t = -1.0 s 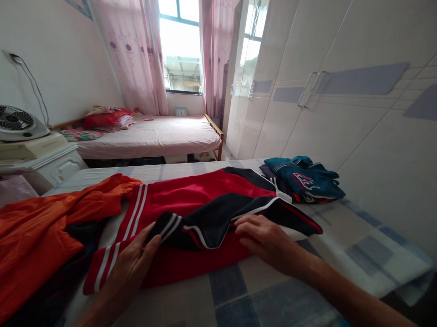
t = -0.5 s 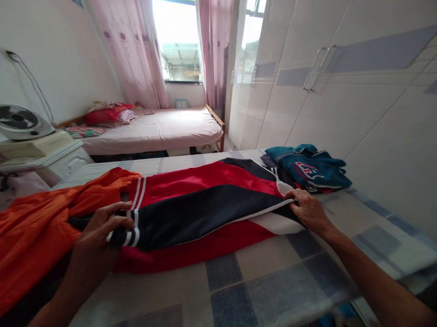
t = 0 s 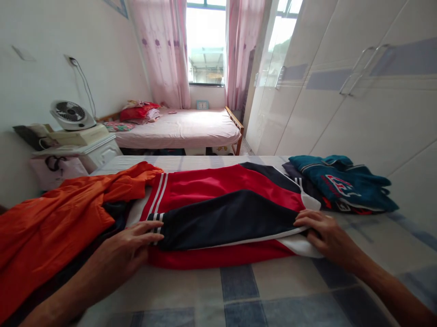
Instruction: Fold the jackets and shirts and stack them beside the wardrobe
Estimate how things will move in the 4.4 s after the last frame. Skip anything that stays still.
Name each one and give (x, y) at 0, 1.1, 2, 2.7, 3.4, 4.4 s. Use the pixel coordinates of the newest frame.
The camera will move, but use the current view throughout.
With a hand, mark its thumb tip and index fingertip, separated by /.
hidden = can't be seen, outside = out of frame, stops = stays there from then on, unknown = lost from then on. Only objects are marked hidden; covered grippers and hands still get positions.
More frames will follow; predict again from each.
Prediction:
red, navy and white track jacket: (229, 213) (222, 208) (216, 223) (223, 224) (228, 222) (231, 221)
left hand: (148, 238)/(162, 232) (164, 176)/(166, 177) (170, 208)/(173, 196) (179, 211)/(182, 200) (255, 186)/(253, 182) (184, 196)/(192, 188)
right hand: (309, 226)/(296, 223) (261, 165)/(259, 165) (264, 177)/(265, 178) (274, 192)/(268, 185) (270, 223)/(265, 218) (263, 217)/(258, 211)

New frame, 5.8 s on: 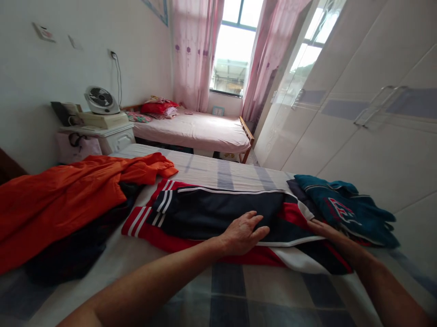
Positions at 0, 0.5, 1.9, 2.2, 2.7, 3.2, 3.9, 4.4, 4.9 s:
red, navy and white track jacket: (229, 220) (215, 214) (208, 231) (212, 233) (208, 233) (205, 237) stops
left hand: (270, 229)/(264, 217) (246, 187)/(259, 188) (182, 176)/(178, 174) (212, 252)/(224, 233) (221, 304)/(238, 277) (179, 199)/(180, 185) (187, 175)/(187, 174) (189, 224)/(195, 206) (183, 198)/(187, 189)
right hand: (309, 224)/(302, 223) (265, 182)/(254, 182) (248, 217)/(245, 227) (255, 207)/(253, 209) (246, 196)/(243, 195) (235, 196)/(229, 177) (229, 185)/(228, 181) (248, 208)/(251, 203) (238, 180)/(239, 188)

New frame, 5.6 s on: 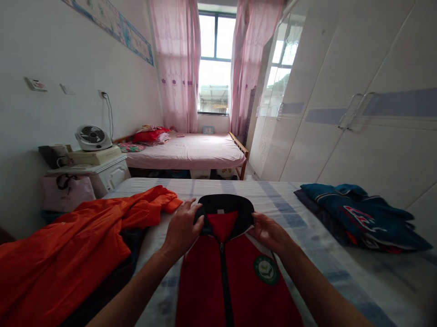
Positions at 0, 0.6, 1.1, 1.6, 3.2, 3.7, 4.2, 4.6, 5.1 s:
red, navy and white track jacket: (231, 271) (239, 263) (238, 266) (240, 290) (362, 175) (372, 191) (386, 216) stops
orange hooded jacket: (75, 247) (75, 247) (75, 247) (75, 247) (75, 247) (75, 247) (75, 247) (33, 275) (250, 262)
left hand: (203, 217)/(205, 207) (224, 192)/(226, 193) (215, 210)/(212, 196) (203, 216)/(205, 213) (311, 147)/(300, 137) (248, 261)/(251, 250) (76, 259)/(58, 240) (79, 218)/(91, 208) outside
right hand: (250, 215)/(250, 210) (249, 215)/(245, 208) (253, 216)/(254, 204) (250, 225)/(247, 212) (403, 181)/(399, 179) unknown

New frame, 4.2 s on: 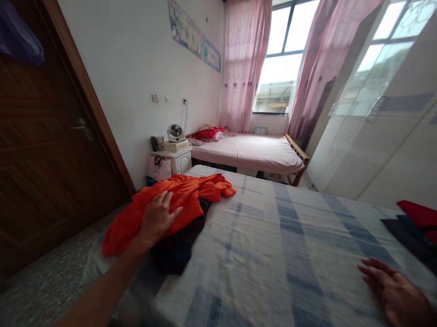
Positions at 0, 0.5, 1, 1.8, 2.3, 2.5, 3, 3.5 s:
orange hooded jacket: (167, 204) (176, 201) (303, 263) (282, 284) (217, 259) (206, 254) (285, 234) (279, 240)
left hand: (180, 205)/(173, 191) (190, 180)/(193, 177) outside (278, 248)/(276, 248) unknown
right hand: (370, 268)/(374, 262) (358, 266)/(354, 259) (358, 265)/(356, 273) (326, 267)/(310, 250) (299, 246)/(290, 239) (410, 287)/(400, 277) outside (357, 265)/(356, 261)

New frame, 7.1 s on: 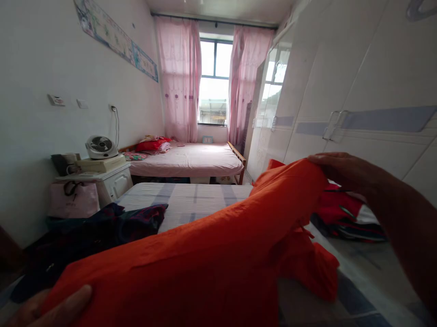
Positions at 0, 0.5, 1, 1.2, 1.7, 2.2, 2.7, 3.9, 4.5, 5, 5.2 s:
orange hooded jacket: (212, 259) (242, 168) (241, 228) (241, 228) (246, 232) (241, 230) (241, 236) (243, 235) (248, 232) (247, 229) (240, 231)
right hand: (307, 158)/(305, 165) (314, 126)/(313, 129) (305, 240)/(305, 246) (301, 236)/(300, 241) (313, 250)/(312, 253) (278, 243)/(277, 247) (278, 243)/(276, 246) (279, 243)/(277, 248) (282, 247)/(277, 246) (280, 234)/(274, 222) (255, 242)/(249, 224)

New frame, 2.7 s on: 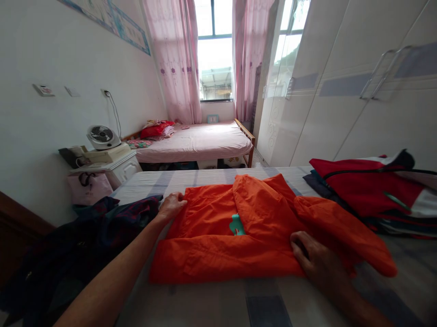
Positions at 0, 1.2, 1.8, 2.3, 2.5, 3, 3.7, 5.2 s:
left hand: (187, 201)/(186, 201) (243, 176)/(241, 176) (197, 235)/(200, 239) (188, 226)/(199, 218) (216, 252)/(219, 229) (218, 224)/(218, 208) (197, 193)/(201, 182) (228, 234)/(224, 216)
right hand: (292, 242)/(290, 245) (294, 242)/(290, 247) (297, 248)/(290, 245) (297, 241)/(287, 224) (261, 244)/(254, 221) (259, 219)/(251, 204) (269, 181)/(274, 175) (284, 193)/(286, 197)

